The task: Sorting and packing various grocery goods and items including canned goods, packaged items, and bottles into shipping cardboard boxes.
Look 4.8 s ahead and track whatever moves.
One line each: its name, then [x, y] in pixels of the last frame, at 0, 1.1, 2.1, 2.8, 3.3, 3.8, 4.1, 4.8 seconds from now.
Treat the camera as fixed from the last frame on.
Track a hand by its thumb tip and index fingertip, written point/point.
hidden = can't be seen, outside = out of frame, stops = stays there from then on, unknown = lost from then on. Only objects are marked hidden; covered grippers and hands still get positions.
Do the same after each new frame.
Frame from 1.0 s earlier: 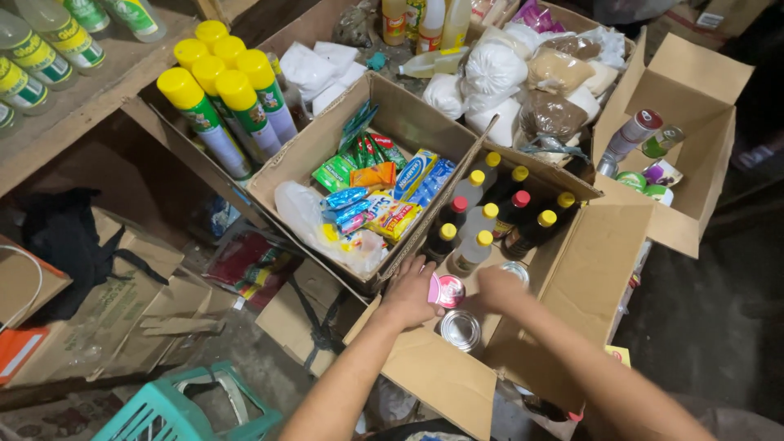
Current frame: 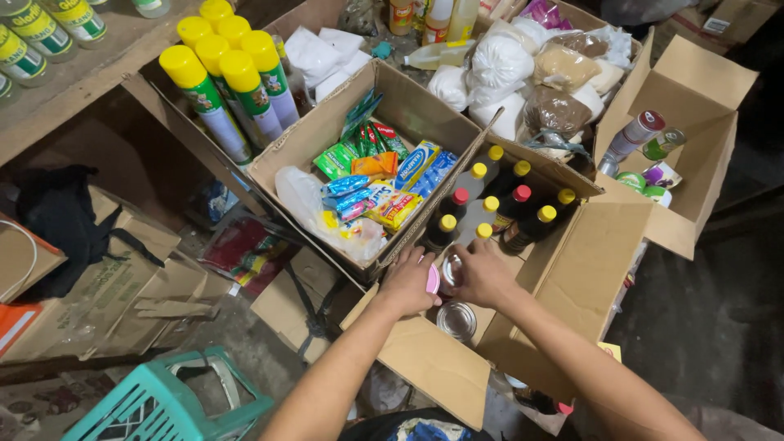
red-lidded can: hidden [448, 281] hidden [524, 248] [513, 242] [518, 242] stops
small silver-topped can: [453, 269] [478, 280] [509, 250] [515, 255] stops
wide silver tin can: [456, 321] [456, 321] [456, 321] [456, 321] [456, 321] [460, 326] [472, 306] [488, 291]
left hand: [438, 303]/[431, 253] [443, 299]/[442, 263] [463, 289]/[456, 266] [515, 258]/[507, 248] [470, 300]/[470, 285] [449, 319]/[443, 313] [455, 309]/[453, 313] [477, 303]/[470, 303]
right hand: [449, 289]/[453, 251] [474, 303]/[480, 258] [518, 269]/[526, 243] [516, 273]/[528, 233] [501, 260]/[524, 226] [504, 260]/[539, 218] [496, 295]/[502, 267] [492, 311]/[488, 278]

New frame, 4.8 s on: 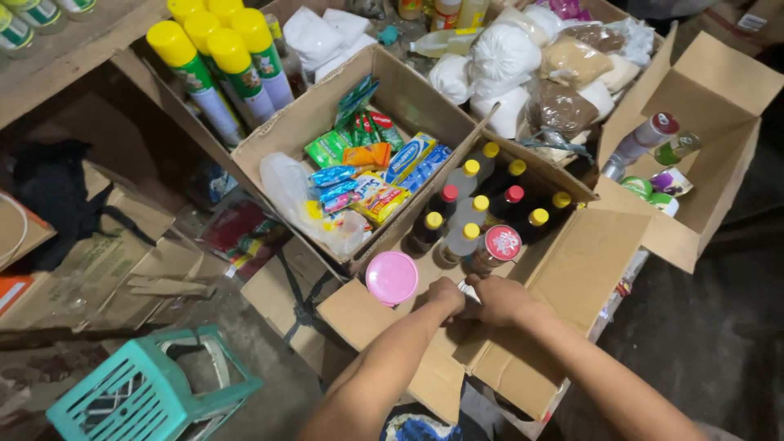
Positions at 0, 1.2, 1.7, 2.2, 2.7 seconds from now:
green-labelled can: hidden [556, 375] [555, 378] [568, 380] [565, 337]
left hand: [459, 304]/[453, 304] [460, 390]/[480, 354] [449, 392]/[492, 375] [457, 388]/[474, 358] [455, 329]/[464, 315]
right hand: [468, 314]/[468, 280] [579, 340]/[579, 332] [545, 382]/[566, 361] [563, 390]/[570, 366] [587, 363]/[577, 306]

